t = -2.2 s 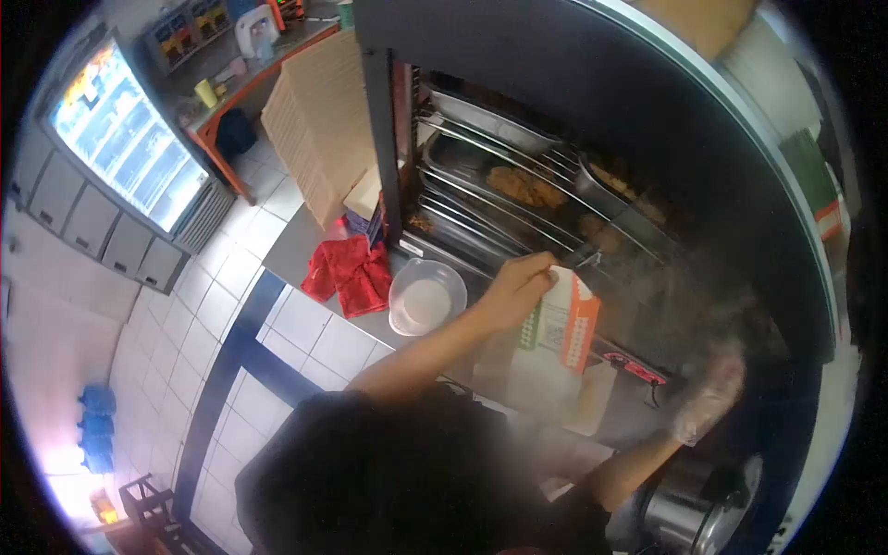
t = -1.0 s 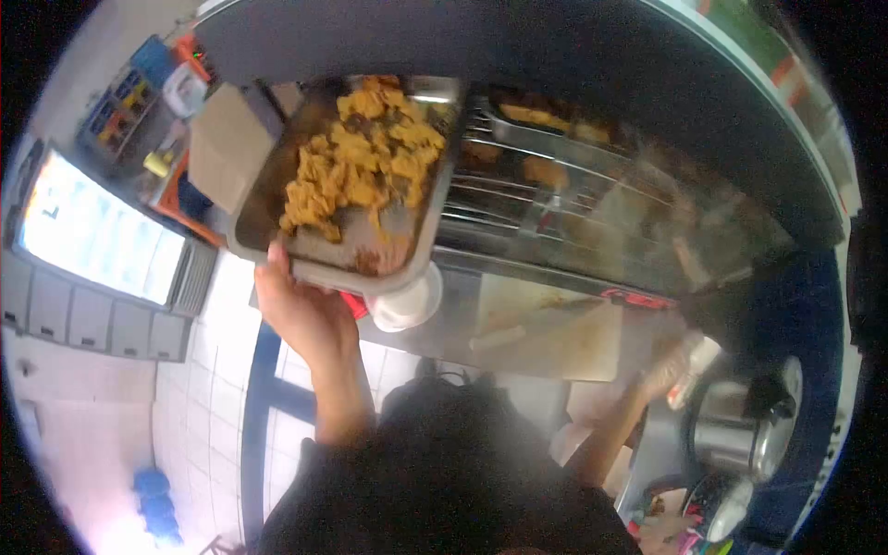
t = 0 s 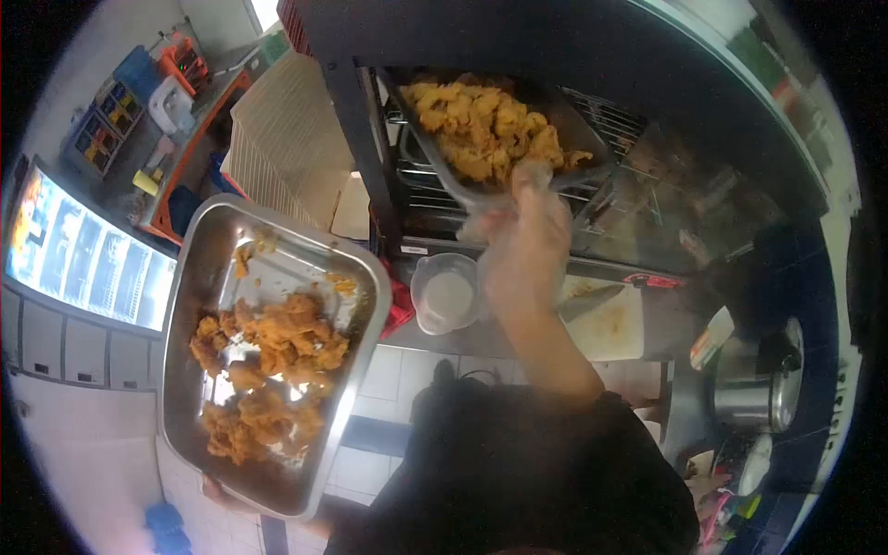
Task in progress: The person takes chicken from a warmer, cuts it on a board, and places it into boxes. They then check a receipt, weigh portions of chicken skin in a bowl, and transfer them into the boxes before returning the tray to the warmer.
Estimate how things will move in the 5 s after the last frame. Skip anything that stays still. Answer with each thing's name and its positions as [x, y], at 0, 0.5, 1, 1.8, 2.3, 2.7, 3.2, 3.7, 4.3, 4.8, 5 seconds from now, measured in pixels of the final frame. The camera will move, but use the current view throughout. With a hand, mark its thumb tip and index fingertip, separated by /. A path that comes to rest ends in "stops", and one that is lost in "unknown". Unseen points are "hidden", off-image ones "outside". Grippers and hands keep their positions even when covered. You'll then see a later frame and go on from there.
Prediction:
steel tray partly filled with fried chicken bits: [272, 355] [354, 332] [449, 106] hidden hidden hidden hidden hidden hidden hidden hidden
steel tray full of fried chicken skin: [497, 136] [570, 346] [647, 441] [688, 414] [680, 419] [684, 428] stops
white kitchen scale with clear bowl: [447, 293] [447, 293] [447, 293] [447, 293] [447, 293] [447, 293] [452, 295] [468, 309] stops
left hand: [211, 461]/[212, 428] [243, 454]/[240, 404] [375, 117]/[386, 118] [431, 346]/[419, 330] [433, 344]/[425, 325] [396, 314]/[392, 304] [401, 294]/[413, 288] [410, 279]/[439, 283] [449, 295]/[448, 286] [672, 425]/[658, 416] [674, 423]/[660, 419]
right hand: [506, 188]/[517, 186] [625, 423]/[629, 403] [645, 492]/[638, 485] [671, 447]/[668, 448] [648, 440]/[648, 444] [631, 418]/[638, 417] [496, 293]/[496, 297] [503, 305]/[504, 302] [675, 421]/[677, 423] [681, 429]/[695, 419] [709, 433]/[713, 429]

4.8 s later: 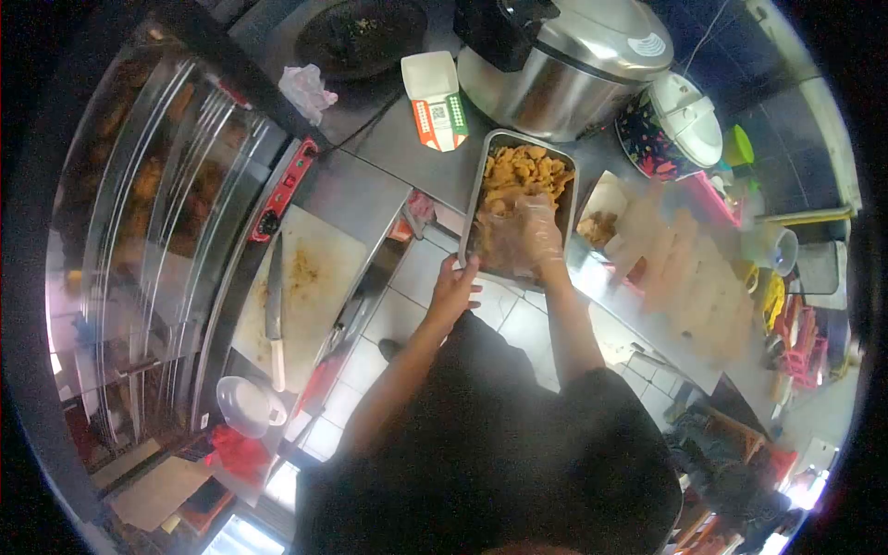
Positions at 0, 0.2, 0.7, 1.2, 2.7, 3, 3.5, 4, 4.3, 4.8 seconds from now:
steel tray full of fried chicken skin: [520, 205] [519, 209] [519, 211] [522, 206] [315, 258] stops
piece of fried chicken skin: hidden hidden hidden hidden hidden [266, 304] [244, 408] [242, 403] [248, 395] [238, 394]
left hand: [474, 256]/[460, 254] [475, 250]/[467, 253] [471, 250]/[467, 245] [471, 254]/[464, 249] [268, 303]/[268, 294] [257, 345]/[252, 339] [227, 454]/[228, 445] [227, 438]/[225, 429] [233, 424]/[230, 427] [223, 436]/[211, 434]
right hand: [509, 225]/[512, 194] [541, 197]/[547, 179] [563, 202]/[562, 199] [523, 257]/[520, 249] [288, 300]/[284, 288] [252, 341]/[248, 337] [226, 431]/[222, 416] [226, 437]/[210, 419] [232, 419]/[220, 404] [270, 349]/[265, 339]

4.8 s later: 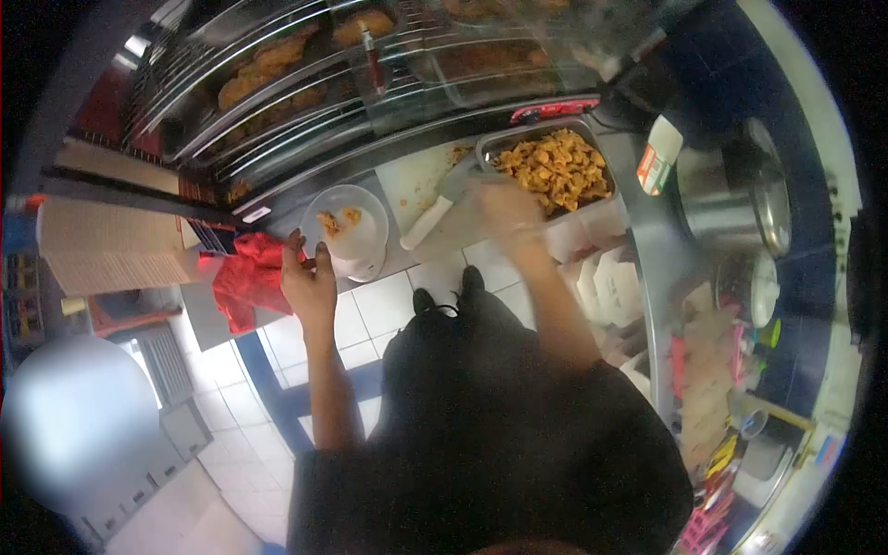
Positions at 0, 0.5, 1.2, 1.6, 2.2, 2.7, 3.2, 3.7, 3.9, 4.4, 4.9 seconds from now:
left hand: [320, 242]/[298, 228] [405, 291]/[397, 281] [331, 267]/[315, 251] [333, 245]/[345, 246] [326, 248]/[318, 250] [331, 236]/[311, 239] [413, 286]/[409, 274] [435, 320]/[431, 303] [428, 325]/[423, 312] [423, 310]/[417, 298] [436, 309]/[429, 297]
right hand: [484, 201]/[478, 190] [522, 181]/[516, 174] [343, 255]/[327, 245] [353, 252]/[347, 241] [321, 244]/[326, 241] [422, 209]/[426, 201] [529, 192]/[532, 185] [357, 229]/[363, 224] [374, 208]/[380, 202] [530, 178]/[530, 163] [516, 156]/[513, 149]

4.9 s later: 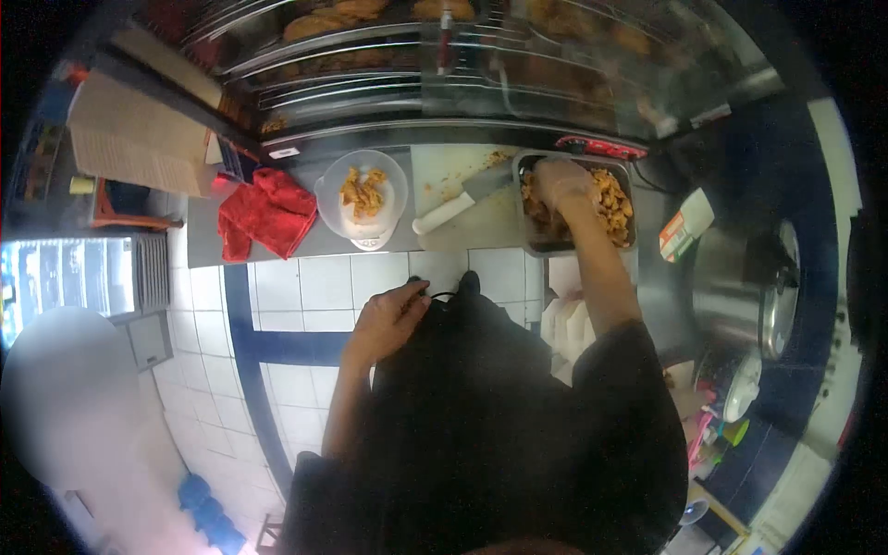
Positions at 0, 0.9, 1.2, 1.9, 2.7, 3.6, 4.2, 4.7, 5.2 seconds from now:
left hand: [426, 298]/[424, 284] [421, 311]/[423, 296] [428, 309]/[428, 292] [459, 297]/[457, 283] [469, 293]/[465, 282] [454, 295]/[453, 280] [456, 298]/[456, 284] stops
right hand: [551, 178]/[550, 171] [559, 186]/[568, 183] [546, 195]/[557, 185] [630, 202]/[630, 191] [614, 213]/[620, 204] [653, 199]/[637, 191] [604, 197]/[606, 200] [610, 197]/[608, 198] [607, 204]/[606, 186]

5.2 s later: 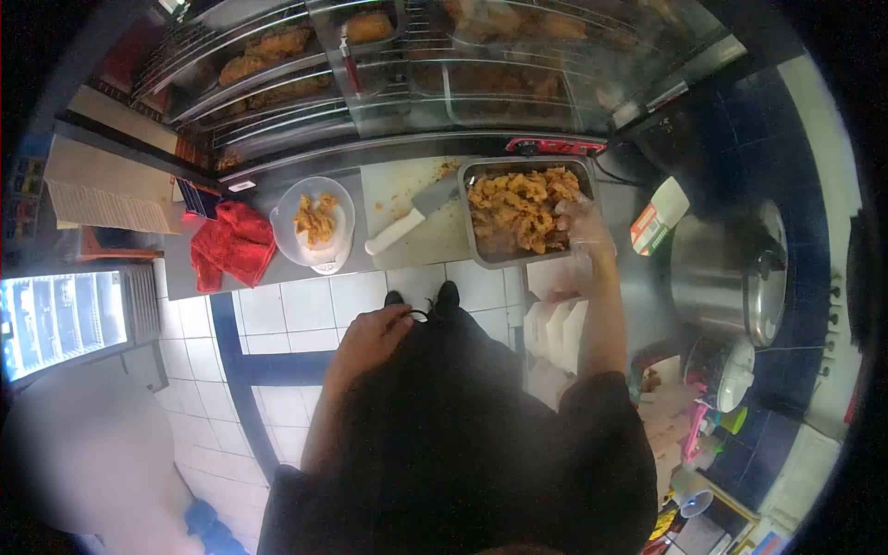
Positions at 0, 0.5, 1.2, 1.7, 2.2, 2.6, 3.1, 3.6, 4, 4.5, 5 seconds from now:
white-handled kitchen knife: [418, 212] [418, 219] [376, 287] [374, 282] [394, 241] [396, 244] [386, 269] [409, 240] stops
piece of fried chicken skin: hidden hidden hidden [423, 220] [426, 217] [424, 200] [318, 205] hidden hidden hidden hidden
left hand: [407, 317]/[407, 303] [406, 241]/[393, 226] [352, 348]/[342, 328] [369, 312]/[366, 277] [364, 300]/[371, 262] [371, 303]/[378, 266] [352, 280]/[343, 271] [297, 329]/[297, 330] [293, 324]/[297, 326] [334, 294]/[319, 283] [543, 359]/[552, 349]
right hand: [563, 204]/[562, 186] [444, 211]/[436, 185] [425, 226]/[435, 216] [433, 241]/[446, 225] [426, 223]/[438, 209] [421, 209]/[430, 198] [344, 164]/[348, 164] [323, 181]/[325, 182] [355, 181]/[355, 176] [308, 178]/[325, 151] [681, 244]/[671, 205]

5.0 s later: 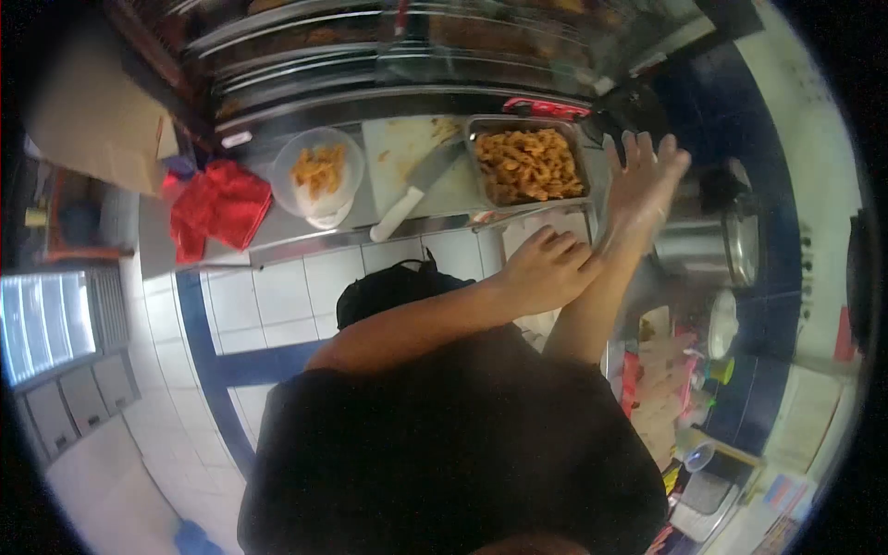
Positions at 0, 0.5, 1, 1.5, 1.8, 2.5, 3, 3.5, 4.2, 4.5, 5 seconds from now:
piece of fried chicken skin: hidden hidden hidden hidden hidden hidden hidden hidden [504, 151] [392, 161] hidden
left hand: [583, 269]/[591, 256] [515, 312]/[517, 301] [510, 316]/[503, 305] [469, 317]/[466, 306] [472, 324]/[471, 314] [489, 337]/[483, 316] [503, 323]/[502, 302] [522, 319]/[517, 299] [475, 150]/[466, 138] [420, 237]/[417, 228] [374, 256]/[372, 252]
right hand: [685, 153]/[667, 135] [540, 175]/[541, 163] [524, 133]/[514, 133] [415, 82]/[419, 83] [549, 125]/[542, 124] [560, 152]/[559, 147] [560, 163]/[562, 160] [545, 157]/[559, 155] [520, 147]/[524, 132] [399, 162]/[399, 149] [526, 144]/[526, 133]

